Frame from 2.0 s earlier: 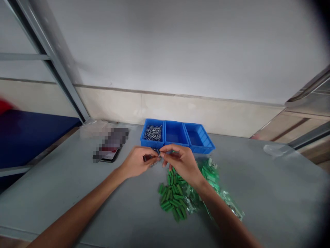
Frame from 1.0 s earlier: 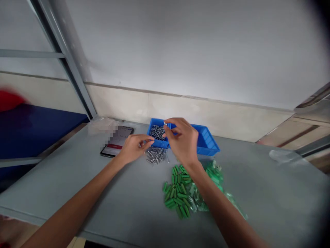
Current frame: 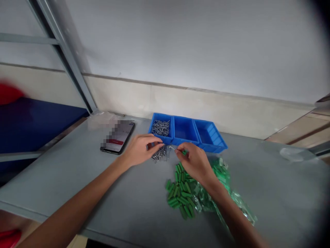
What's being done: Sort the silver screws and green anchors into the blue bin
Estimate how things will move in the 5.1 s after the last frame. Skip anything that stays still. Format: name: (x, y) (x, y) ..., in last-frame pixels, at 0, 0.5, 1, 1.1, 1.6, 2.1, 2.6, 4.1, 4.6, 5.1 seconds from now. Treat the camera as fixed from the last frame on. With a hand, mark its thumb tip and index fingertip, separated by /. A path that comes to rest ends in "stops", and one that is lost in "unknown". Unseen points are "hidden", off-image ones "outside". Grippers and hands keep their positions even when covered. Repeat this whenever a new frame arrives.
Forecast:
silver screw: (173, 148) (170, 144) (170, 146) (171, 147) (171, 146) (170, 146) (166, 149) hidden hidden hidden
left hand: (163, 145)/(164, 144) (164, 143)/(168, 140) (167, 147)/(168, 148) (167, 149)/(169, 149) (167, 147)/(168, 149) (167, 147)/(167, 150) (166, 145)/(162, 152) (162, 139)/(155, 150) (170, 154)/(169, 153) (171, 157)/(173, 160)
right hand: (178, 151)/(177, 153) (173, 148)/(171, 151) (175, 145)/(174, 146) (175, 145)/(175, 144) (178, 145)/(173, 143) (175, 146)/(172, 148) (169, 153)/(168, 160) (182, 154)/(180, 157) (181, 160)/(180, 162) (180, 160)/(174, 157)

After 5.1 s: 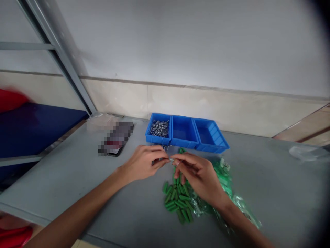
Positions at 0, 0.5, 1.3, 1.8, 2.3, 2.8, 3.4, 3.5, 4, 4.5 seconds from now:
left hand: (168, 160)/(170, 162) (167, 159)/(167, 161) (168, 162)/(170, 164) (169, 170)/(169, 173) (166, 157)/(167, 163) (164, 151)/(161, 162) (152, 137)/(152, 142) (154, 137)/(153, 143) (156, 140)/(155, 147) (157, 142)/(152, 151)
right hand: (176, 163)/(170, 159) (178, 161)/(173, 158) (180, 158)/(176, 157) (178, 161)/(177, 166) (176, 161)/(178, 170) (174, 170)/(173, 177) (174, 139)/(172, 132) (176, 143)/(173, 134) (175, 150)/(168, 148) (175, 157)/(172, 158)

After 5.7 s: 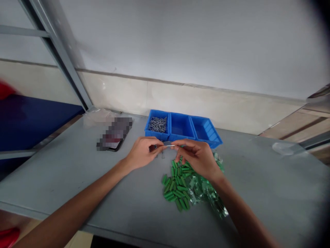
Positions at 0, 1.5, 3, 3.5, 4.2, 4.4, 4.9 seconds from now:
silver screw: (169, 146) (170, 142) (175, 150) (172, 146) (164, 144) (164, 147) (161, 116)
left hand: (165, 148)/(165, 150) (166, 144)/(166, 147) (173, 157)/(171, 163) (167, 149)/(165, 154) (163, 138)/(160, 146) (163, 141)/(162, 146) (152, 131)/(150, 138)
right hand: (175, 148)/(171, 146) (179, 143)/(175, 141) (178, 143)/(178, 150) (178, 141)/(180, 152) (169, 149)/(171, 160) (165, 153)/(168, 164) (167, 120)/(166, 131)

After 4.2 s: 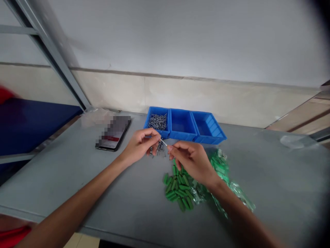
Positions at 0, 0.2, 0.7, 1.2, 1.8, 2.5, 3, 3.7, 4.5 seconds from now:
silver screw: (164, 143) (164, 146) (160, 112) hidden hidden hidden hidden hidden hidden
silver screw: hidden hidden hidden hidden (164, 156) (165, 148) (162, 147) stops
left hand: (162, 136)/(160, 144) (162, 139)/(162, 144) (150, 129)/(149, 137) (153, 133)/(150, 139) (159, 142)/(160, 142) (164, 149)/(165, 150) (162, 151)/(162, 152) (164, 153)/(163, 154) (164, 145)/(161, 151)
right hand: (169, 148)/(172, 159) (165, 152)/(169, 163) (165, 116)/(166, 129) (165, 155)/(170, 159) (171, 158)/(170, 161) (168, 152)/(166, 155) (166, 146)/(165, 145) (168, 145)/(162, 142) (162, 150)/(161, 151)

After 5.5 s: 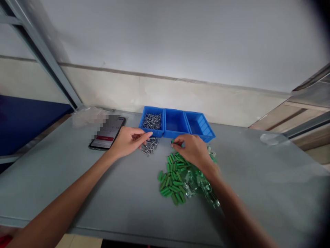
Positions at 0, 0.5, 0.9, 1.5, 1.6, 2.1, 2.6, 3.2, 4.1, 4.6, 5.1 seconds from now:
silver screw: (172, 143) (166, 141) (161, 143) (161, 141) (161, 141) (159, 141) (155, 143) hidden hidden hidden hidden
silver screw: hidden hidden hidden hidden hidden hidden hidden hidden (160, 153) (159, 145) (157, 139)
left hand: (151, 135)/(147, 144) (155, 139)/(153, 144) (160, 145)/(161, 143) (158, 145)/(158, 146) (158, 144)/(158, 145) (157, 138)/(157, 144) (153, 131)/(156, 139) (140, 122)/(143, 131) (149, 133)/(147, 141) (156, 147)/(156, 147) (155, 145)/(155, 143)
right hand: (175, 144)/(175, 146) (172, 145)/(169, 146) (164, 144)/(164, 149) (165, 142)/(163, 139) (165, 142)/(163, 139) (163, 145)/(161, 146) (162, 150)/(158, 152) (163, 141)/(157, 134) (164, 152)/(163, 152) (163, 146)/(162, 148) (163, 138)/(159, 137)

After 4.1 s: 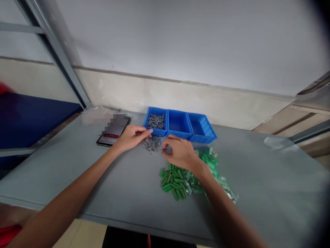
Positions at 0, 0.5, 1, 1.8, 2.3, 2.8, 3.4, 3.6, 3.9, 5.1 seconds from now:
silver screw: (163, 151) (162, 143) (161, 138) (158, 141) (188, 117) hidden hidden hidden hidden hidden
silver screw: hidden hidden hidden hidden hidden hidden hidden hidden (156, 150) (157, 138)
left hand: (153, 132)/(151, 140) (159, 145)/(159, 145) (158, 143)/(159, 141) (157, 135)/(157, 139) (149, 124)/(147, 132) (144, 120)/(143, 129) (148, 125)/(146, 133) (148, 125)/(146, 132) (148, 126)/(146, 133) (157, 142)/(157, 144)
right hand: (167, 151)/(165, 150) (166, 144)/(165, 146) (167, 137)/(162, 135) (160, 148)/(160, 154) (178, 127)/(174, 124) (163, 136)/(164, 142) (163, 150)/(157, 150) (163, 149)/(159, 151) (163, 152)/(160, 155) (159, 135)/(158, 136)

